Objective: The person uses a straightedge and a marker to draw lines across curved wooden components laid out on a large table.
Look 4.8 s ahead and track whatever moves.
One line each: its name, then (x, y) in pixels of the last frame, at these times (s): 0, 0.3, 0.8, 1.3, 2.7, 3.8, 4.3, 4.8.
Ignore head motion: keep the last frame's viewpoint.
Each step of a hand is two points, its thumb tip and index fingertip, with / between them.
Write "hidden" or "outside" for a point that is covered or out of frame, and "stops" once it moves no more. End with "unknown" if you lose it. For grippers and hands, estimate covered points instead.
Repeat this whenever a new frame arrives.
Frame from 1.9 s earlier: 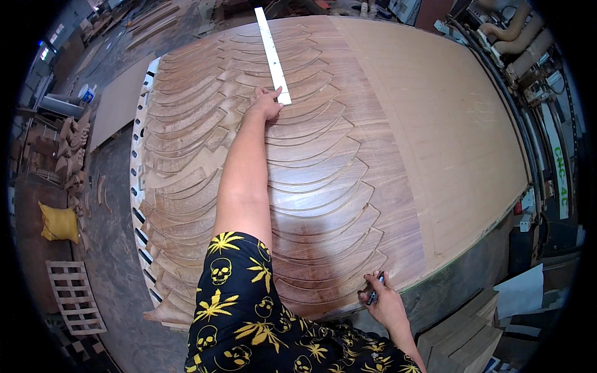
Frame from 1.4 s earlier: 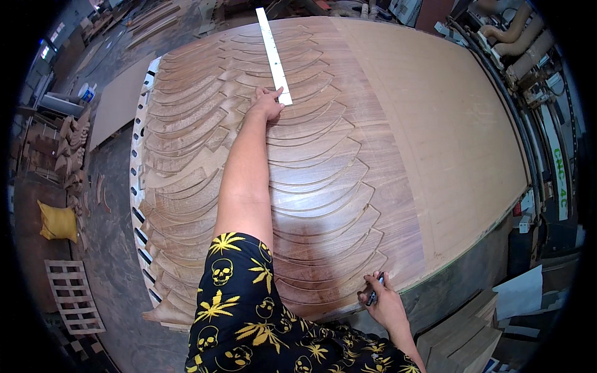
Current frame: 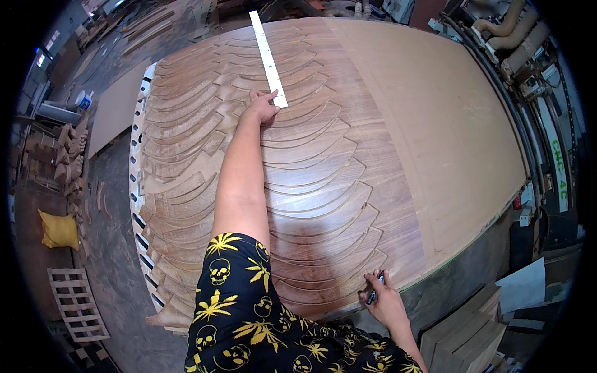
long white straightedge: (269, 62) (269, 62) (272, 62) (271, 57) (272, 46) stops
black marker: (376, 288) (375, 288) (376, 289) (375, 284) (273, 369) (113, 317) (76, 263) (71, 196)
black marker cap: hidden hidden hidden hidden hidden (128, 346) (81, 279) (71, 207)
left hand: (279, 110)/(279, 92) (281, 114)/(280, 92) (283, 116)/(280, 91) (285, 114)/(276, 84) outside (129, 343)/(128, 340) (82, 277)/(83, 276) (72, 208)/(74, 210)
right hand: (363, 295)/(370, 276) (362, 296)/(369, 276) (364, 295)/(370, 275) (364, 291)/(369, 272) outside/(264, 369) (113, 324)/(117, 323) (74, 272)/(77, 270) (66, 202)/(68, 201)

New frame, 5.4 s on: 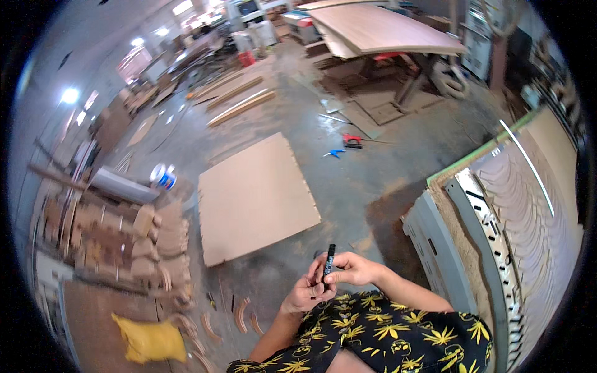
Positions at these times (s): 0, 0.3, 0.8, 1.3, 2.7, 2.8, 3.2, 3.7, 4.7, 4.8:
long white straightedge: (532, 165) (532, 165) (532, 165) (532, 165) (532, 165) (531, 168) (522, 182) (519, 186) stops
black marker: (328, 263) (322, 178) (368, 122) (404, 99) (525, 159) (536, 177) (541, 210) (537, 214) stops
left hand: (319, 287)/(327, 256) (311, 191)/(325, 181) (359, 128)/(361, 131) (398, 103)/(399, 105) (501, 123)/(506, 124) (499, 125)/(506, 126) (494, 132)/(501, 132) (491, 133)/(497, 135) stops
right hand: (325, 280)/(320, 281) (317, 187)/(313, 187) (377, 111)/(376, 111) (410, 96)/(410, 100) (525, 161)/(529, 163) (536, 179)/(539, 181) (540, 212)/(543, 216) (538, 217)/(542, 222) stops

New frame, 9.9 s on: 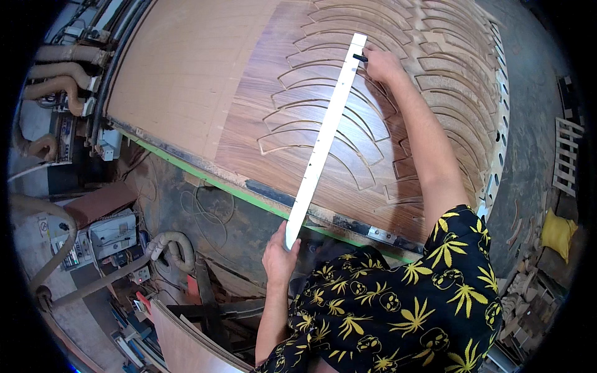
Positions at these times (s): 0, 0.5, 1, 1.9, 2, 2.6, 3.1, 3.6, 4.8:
long white straightedge: (328, 131) (329, 130) (330, 124) (344, 98) (345, 95) (343, 96) (341, 97) stops
left hand: (298, 242)/(283, 223) (297, 242)/(284, 224) (302, 232)/(287, 211) (322, 199)/(308, 177) (323, 196)/(309, 174) (320, 191)/(305, 170) (316, 197)/(301, 178) (310, 205)/(294, 193) (308, 207)/(294, 197)

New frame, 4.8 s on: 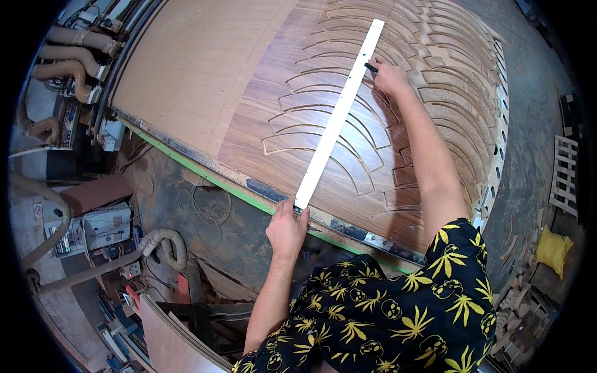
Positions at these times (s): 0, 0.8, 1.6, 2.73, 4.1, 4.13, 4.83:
long white straightedge: (342, 105) (341, 106) (340, 107) (341, 106) (344, 107) (342, 106) (331, 125)
left hand: (307, 210)/(293, 199) (285, 267)/(282, 266) (298, 300)/(300, 294) (298, 291)/(300, 282) (300, 285)/(305, 281) (301, 285)/(305, 281) (288, 231)/(272, 219)

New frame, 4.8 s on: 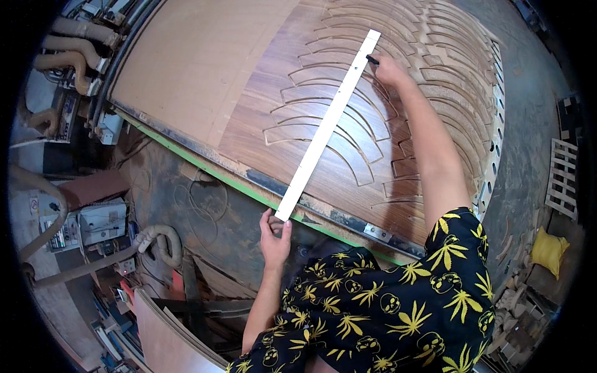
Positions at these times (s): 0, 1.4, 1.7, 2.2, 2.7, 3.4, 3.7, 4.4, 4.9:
left hand: (287, 223)/(271, 211) (293, 225)/(275, 209) (293, 225)/(275, 209) (293, 223)/(275, 208) (292, 223)/(276, 207) (291, 224)/(275, 209) (291, 224)/(275, 209) (384, 346)/(401, 304) outside/(441, 350)

